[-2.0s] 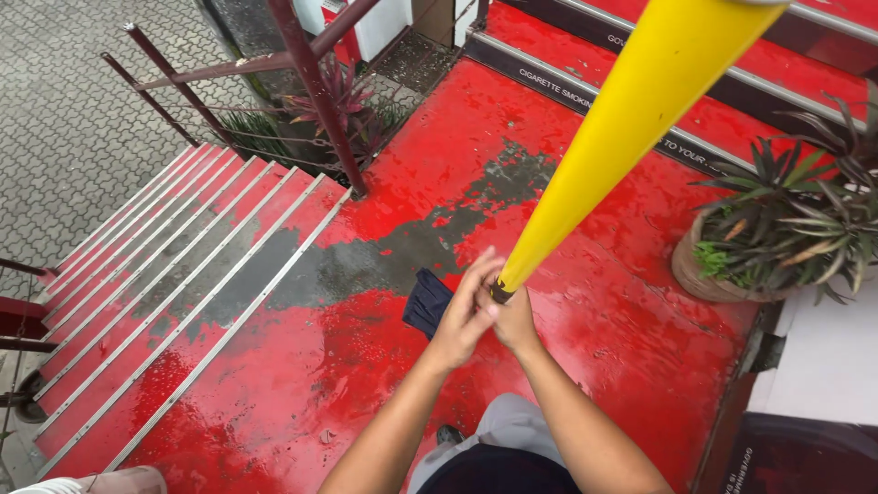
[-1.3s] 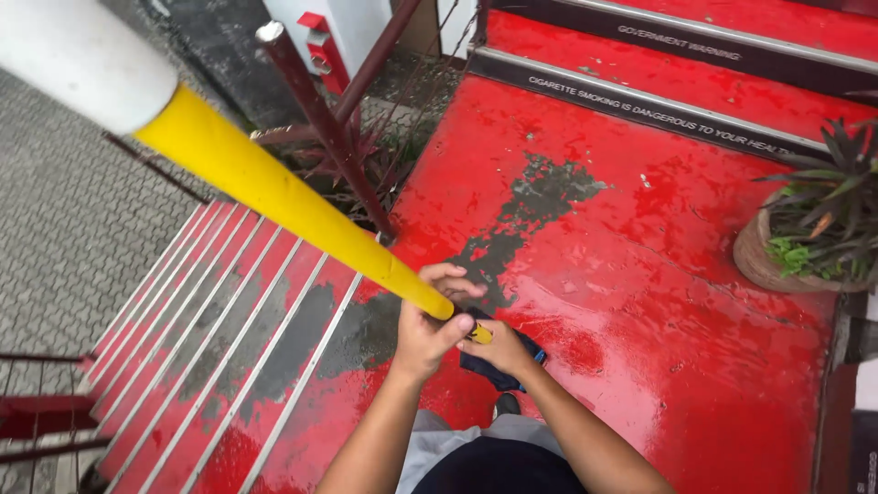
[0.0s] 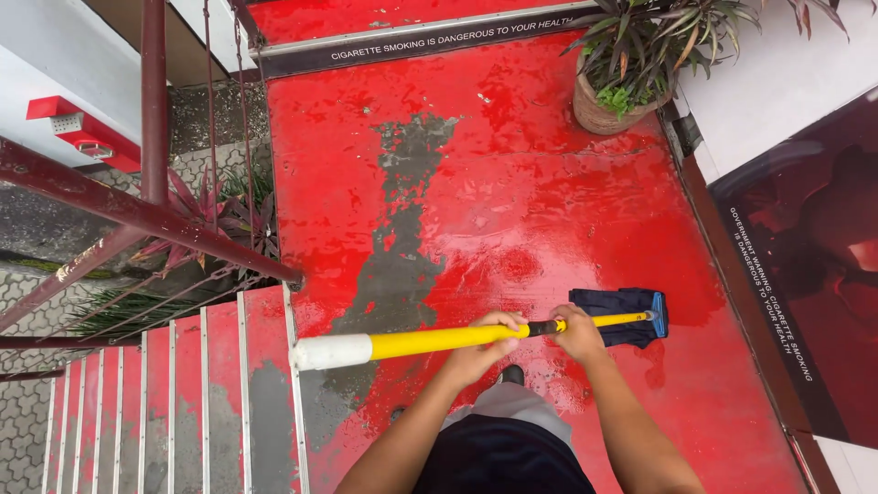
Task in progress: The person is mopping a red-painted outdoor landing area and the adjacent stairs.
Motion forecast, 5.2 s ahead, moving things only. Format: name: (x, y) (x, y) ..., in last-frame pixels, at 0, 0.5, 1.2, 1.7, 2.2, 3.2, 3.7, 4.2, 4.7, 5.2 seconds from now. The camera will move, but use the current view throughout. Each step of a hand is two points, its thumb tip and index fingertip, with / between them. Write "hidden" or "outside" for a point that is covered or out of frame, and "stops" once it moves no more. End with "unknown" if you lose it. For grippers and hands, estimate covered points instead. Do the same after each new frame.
yellow-handled mop: (542, 328) (363, 389) (535, 357) (595, 358) (447, 443) (606, 366) (503, 424) outside (564, 396) (523, 415)
left hand: (517, 341)/(516, 333) (216, 455)/(260, 438) (489, 370)/(488, 373) (541, 396)/(544, 361) outside/(317, 477) (523, 370)/(526, 381) (387, 451)/(390, 472) outside (477, 428)/(470, 441) (427, 455)/(419, 468)
right hand: (550, 332)/(552, 318) (364, 394)/(377, 386) (531, 356)/(536, 346) (532, 365)/(529, 346) (371, 436)/(379, 419) (534, 377)/(543, 370) (431, 420)/(445, 416) outside (490, 410)/(509, 408) (451, 420)/(473, 417)

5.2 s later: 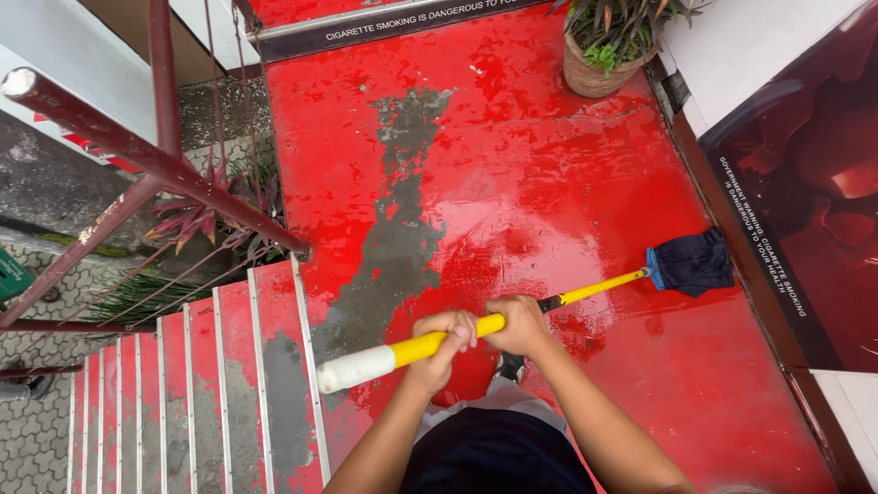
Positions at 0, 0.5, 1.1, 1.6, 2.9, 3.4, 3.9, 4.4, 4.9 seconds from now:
yellow-handled mop: (549, 303) (394, 342) (551, 292) (544, 297) (586, 332) (554, 339) (381, 425) (534, 373) (493, 373)
left hand: (466, 329)/(458, 347) (216, 408)/(234, 421) (457, 285)/(455, 309) (455, 290)/(448, 310) (483, 316)/(480, 335) (444, 324)/(442, 343) (205, 469)/(217, 486) (450, 398)/(441, 410) (395, 418)/(385, 432)
right hand: (478, 327)/(498, 323) (317, 385)/(338, 366) (481, 305)/(493, 303) (473, 310)/(485, 307) (503, 336)/(518, 334) (470, 339)/(485, 336) (298, 436)/(330, 429) (468, 381)/(487, 380) (430, 373)/(451, 376)

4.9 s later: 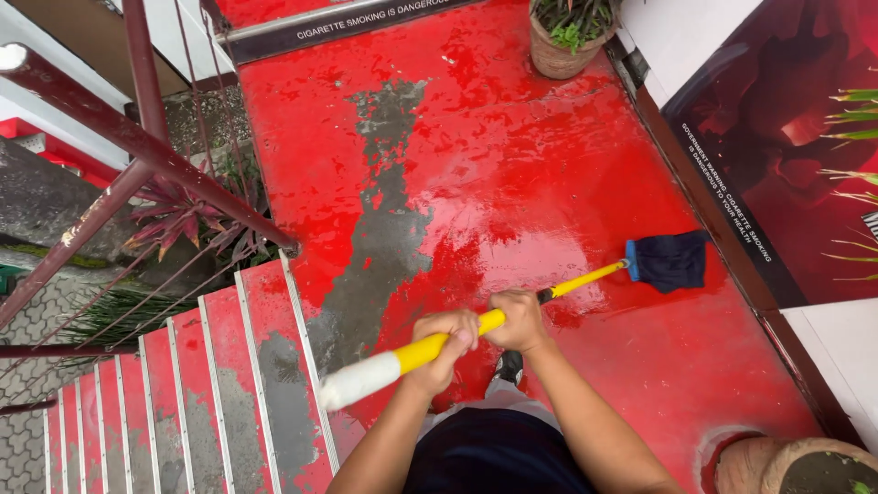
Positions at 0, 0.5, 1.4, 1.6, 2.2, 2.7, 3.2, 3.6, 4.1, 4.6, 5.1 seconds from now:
yellow-handled mop: (545, 295) (381, 334) (521, 155) (566, 135) (465, 74) (486, 72) (513, 57) (462, 50) (458, 97) (504, 82) (527, 109)
left hand: (469, 332)/(457, 350) (279, 492)/(273, 488) (477, 198)/(469, 218) (538, 177)/(527, 185) (382, 79)/(379, 115) (433, 83)/(423, 107) (457, 70)/(454, 87) (393, 12)/(404, 56) (412, 37)/(413, 71) (481, 134)/(444, 70) (470, 155)/(467, 155)
right hand: (476, 314)/(497, 314) (328, 410)/(357, 389) (474, 216)/(490, 205) (530, 186)/(537, 177) (404, 140)/(429, 141) (443, 125)/(455, 122) (461, 112)/(478, 108) (452, 105)/(455, 87) (450, 145)/(457, 135) (484, 87)/(487, 97) (528, 86)/(508, 105)

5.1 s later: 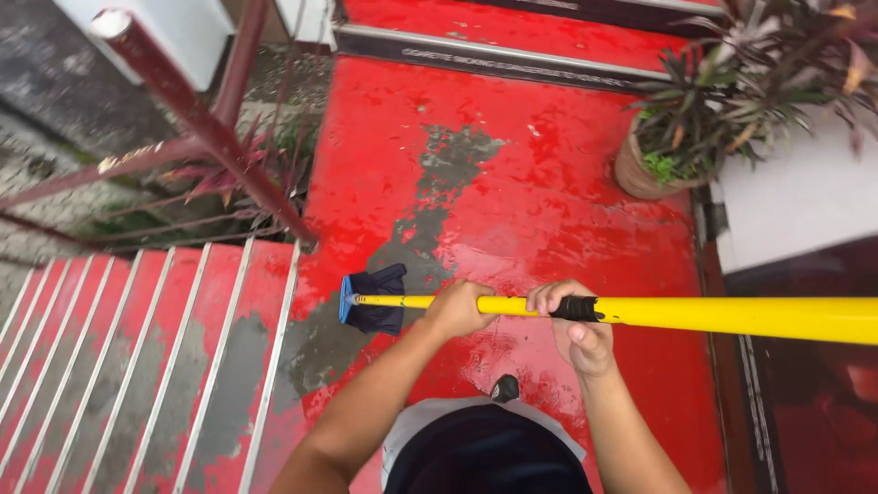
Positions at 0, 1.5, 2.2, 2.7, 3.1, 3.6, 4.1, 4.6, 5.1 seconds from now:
yellow-handled mop: (576, 309) (618, 320) (660, 361) (565, 371) (681, 396) (790, 418) (557, 417) (653, 424) (823, 441)
left hand: (500, 307)/(498, 302) (575, 324)/(569, 323) (622, 357)/(616, 355) (528, 370)/(524, 359) (648, 369)/(626, 379) (735, 411)/(722, 407) (513, 403)/(508, 396) (607, 408)/(596, 406) (766, 435)/(742, 435)
right hand: (583, 325)/(555, 314) (743, 336)/(719, 341) (838, 404)/(811, 405) (662, 411)/(661, 413) (809, 432)/(812, 432) outside (690, 462)/(695, 459) (821, 469)/(807, 469) outside

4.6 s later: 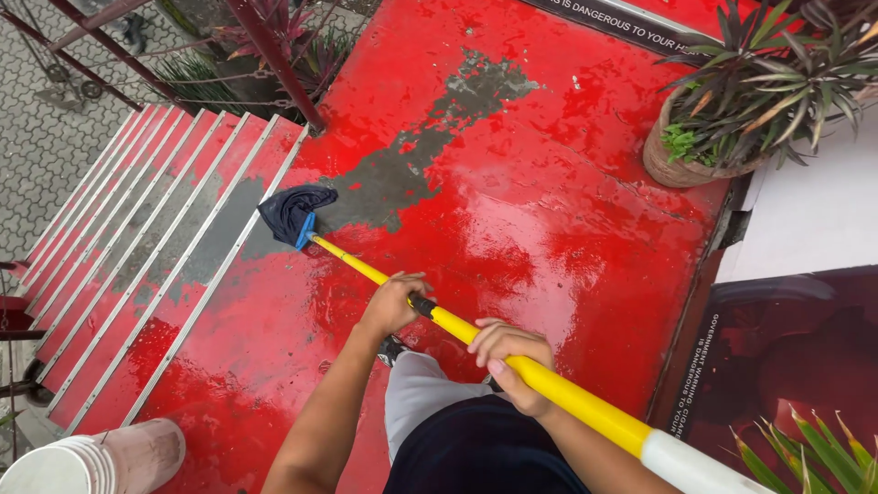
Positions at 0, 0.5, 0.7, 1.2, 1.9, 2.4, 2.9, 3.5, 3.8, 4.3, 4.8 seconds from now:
yellow-handled mop: (423, 305) (539, 363) (470, 353) (368, 311) (494, 426) (473, 428) (396, 395) outside (485, 455) (410, 393) (536, 487)
left hand: (428, 302)/(419, 298) (534, 370)/(517, 363) (468, 356)/(466, 350) (369, 309)/(368, 303) (502, 425)/(492, 405) (488, 417)/(468, 414) (413, 382)/(401, 368) outside (503, 438)/(480, 440) (419, 387)/(412, 381) (548, 462)/(528, 468)
right hand: (492, 362)/(492, 367) (734, 486)/(713, 487) (586, 438)/(589, 445) (421, 350)/(425, 359) outside outside (426, 465)/(439, 463) outside outside (437, 458)/(448, 458) outside

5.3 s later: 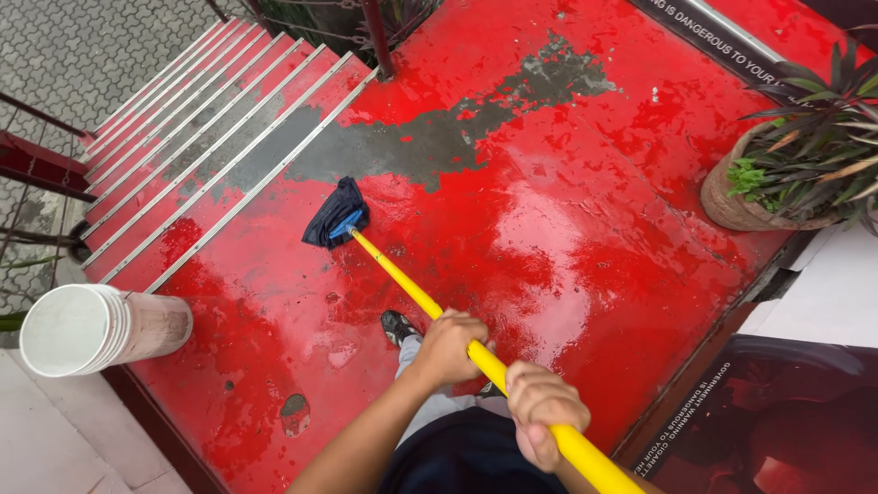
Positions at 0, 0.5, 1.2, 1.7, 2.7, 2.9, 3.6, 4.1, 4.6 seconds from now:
yellow-handled mop: (476, 351) (405, 291) (535, 412) (429, 330) (530, 424) (542, 443) (378, 316) (475, 383) (493, 436)
left hand: (491, 348)/(478, 348) (410, 297)/(404, 290) (556, 405)/(527, 406) (446, 324)/(432, 326) (545, 407)/(522, 410) (558, 426)/(533, 428) (384, 314)/(380, 302) (492, 371)/(475, 369) (515, 423)/(491, 423)
right hand: (534, 427)/(535, 427) (423, 334)/(433, 341) outside (462, 382)/(471, 390) outside outside (388, 361)/(395, 364) (517, 459)/(537, 464) outside

